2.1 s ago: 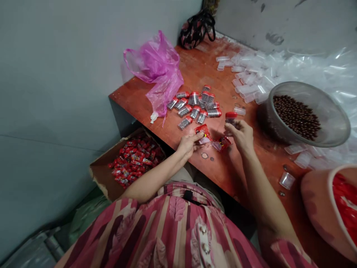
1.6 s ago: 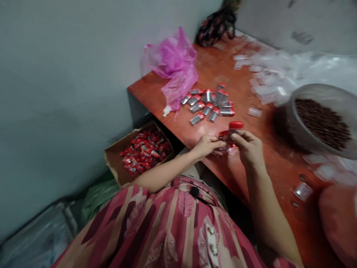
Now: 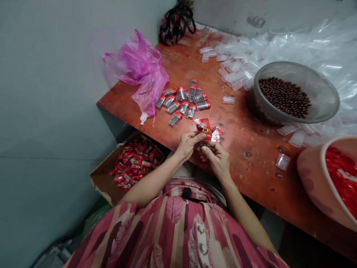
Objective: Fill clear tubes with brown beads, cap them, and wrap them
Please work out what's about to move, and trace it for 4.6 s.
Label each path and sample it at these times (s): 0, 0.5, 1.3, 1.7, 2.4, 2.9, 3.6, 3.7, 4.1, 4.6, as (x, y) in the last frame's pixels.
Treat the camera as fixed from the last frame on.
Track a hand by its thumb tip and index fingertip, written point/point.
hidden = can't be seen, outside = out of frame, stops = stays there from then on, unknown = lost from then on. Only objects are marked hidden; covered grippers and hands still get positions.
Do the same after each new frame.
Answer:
red-capped tube of beads: (205, 144) (207, 141) (208, 141) (208, 144) (208, 144) (208, 144) (205, 143) (205, 141) (196, 140) hidden
red printed wrapper sleeve: (203, 129) (208, 125) (208, 125) (208, 128) (208, 129) (206, 130) (205, 133) (204, 132) (195, 137) hidden
left hand: (206, 134)/(206, 137) (212, 132)/(210, 135) (211, 132)/(210, 139) (212, 137)/(209, 144) (211, 136)/(209, 142) (206, 136)/(207, 142) (209, 140)/(207, 147) (206, 137)/(206, 144) (201, 146)/(201, 152) (165, 148)/(170, 145)

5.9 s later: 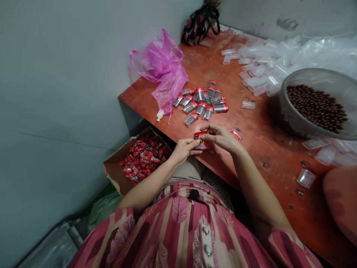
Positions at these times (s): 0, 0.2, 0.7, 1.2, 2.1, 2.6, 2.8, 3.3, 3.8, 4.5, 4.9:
red-capped tube of beads: (191, 119) (189, 120) (202, 125) (213, 144) (218, 145) (218, 146) (218, 146) (216, 147) (216, 147) stops
red printed wrapper sleeve: (201, 139) (185, 138) (182, 131) (209, 130) (217, 129) (217, 130) (216, 130) (215, 133) (215, 134) stops
left hand: (201, 140)/(202, 143) (188, 138)/(186, 143) (184, 129)/(183, 133) (211, 129)/(209, 134) (224, 136)/(220, 138) (224, 137)/(219, 144) (225, 139)/(220, 142) (221, 138)/(218, 142) (222, 139)/(220, 143) (224, 145)/(219, 151) (221, 142)/(218, 145)
right hand: (200, 134)/(200, 131) (189, 115)/(198, 123) (200, 126)/(203, 125) (211, 147)/(216, 143) (217, 146)/(226, 140) (219, 143)/(225, 139) (216, 146)/(225, 140) (216, 148)/(224, 141) (215, 149)/(223, 142) (218, 151)/(225, 141) (215, 150)/(224, 140)

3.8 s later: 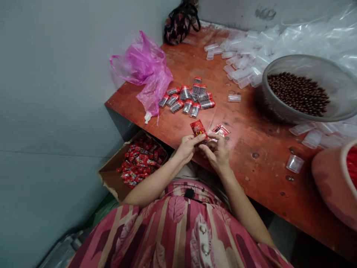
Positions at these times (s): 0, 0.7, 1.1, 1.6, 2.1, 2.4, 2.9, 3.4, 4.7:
red-capped tube of beads: (204, 144) (205, 147) (204, 146) (201, 146) (201, 145) (201, 144) (198, 138) hidden hidden
left hand: (206, 135)/(206, 139) (209, 141)/(207, 147) (205, 138)/(204, 141) (204, 138)/(204, 144) (203, 141)/(209, 144) (204, 138)/(206, 141) (201, 137)/(202, 142) (152, 147)/(163, 141) (209, 131)/(205, 139)
right hand: (201, 146)/(209, 137) (204, 147)/(211, 136) (202, 147)/(210, 136) (200, 147)/(208, 136) (200, 147)/(209, 136) (200, 148)/(209, 136) (204, 147)/(208, 140) (211, 141)/(214, 136) (217, 129)/(223, 123)

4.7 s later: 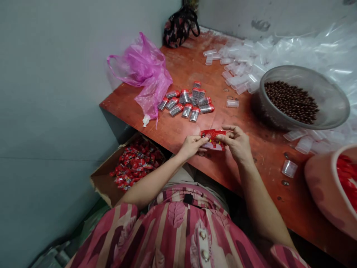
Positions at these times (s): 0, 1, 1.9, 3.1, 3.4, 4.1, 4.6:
red-capped tube of beads: (206, 109) (208, 108) (221, 143) (213, 152) stops
red printed wrapper sleeve: (211, 138) (181, 129) (204, 137) (203, 134) (205, 135) (211, 136) (212, 135)
left hand: (211, 137)/(206, 145) (183, 126)/(185, 132) (209, 137)/(206, 142) (201, 130)/(200, 134) (204, 130)/(204, 135) (218, 141)/(215, 143) (220, 143)/(217, 145)
right hand: (218, 135)/(223, 129) (208, 113)/(208, 114) (221, 145)/(218, 145) (212, 153)/(212, 152) (214, 153)/(214, 151) stops

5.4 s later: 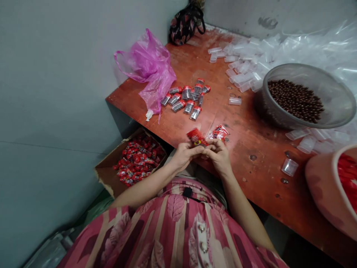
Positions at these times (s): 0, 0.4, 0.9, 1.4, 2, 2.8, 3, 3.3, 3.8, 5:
red-capped tube of beads: (195, 112) (195, 112) (195, 112) (195, 112) (196, 111) (206, 141) (208, 140) (208, 142) (207, 138) hidden
red printed wrapper sleeve: hidden (219, 137) (223, 134) (205, 133) (183, 128) (200, 129) (202, 127) (205, 127) (206, 123) hidden
left hand: (203, 147)/(202, 147) (200, 148)/(198, 138) (221, 139)/(224, 137) (207, 134)/(205, 140) (185, 126)/(183, 132) (201, 125)/(200, 130) (203, 125)/(203, 130) (211, 130)/(208, 130) (211, 130)/(210, 133) (171, 141)/(176, 138)
right hand: (203, 150)/(207, 144) (232, 139)/(231, 141) (232, 137)/(233, 136) (206, 128)/(209, 124) (192, 113)/(197, 114) (204, 145)/(209, 140) (206, 145)/(214, 139) (207, 143)/(216, 136) (209, 139)/(216, 132) (224, 133)/(223, 134)

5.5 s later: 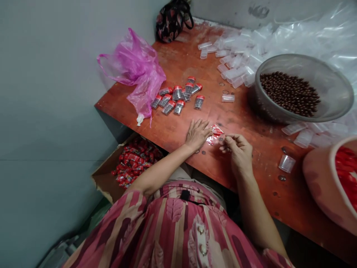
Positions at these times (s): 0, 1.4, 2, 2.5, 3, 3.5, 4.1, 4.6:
red-capped tube of beads: (199, 102) (202, 105) (202, 139) (205, 140) (205, 137) stops
red printed wrapper sleeve: (215, 134) (181, 131) (189, 128) (197, 126) (198, 123) (200, 122) (200, 122) (203, 122)
left hand: (213, 134)/(216, 132) (183, 125)/(182, 132) (189, 124)/(189, 129) (203, 130)/(201, 133) (204, 130)/(204, 131) (206, 131)/(206, 131) (207, 132)/(206, 134) (207, 131)/(207, 136)
right hand: (226, 137)/(226, 137) (196, 107)/(201, 107) (196, 146)/(203, 140) (200, 145)/(207, 140) (202, 142)/(207, 138) (204, 139)/(206, 137) (204, 141)/(209, 137) (205, 141)/(211, 137)

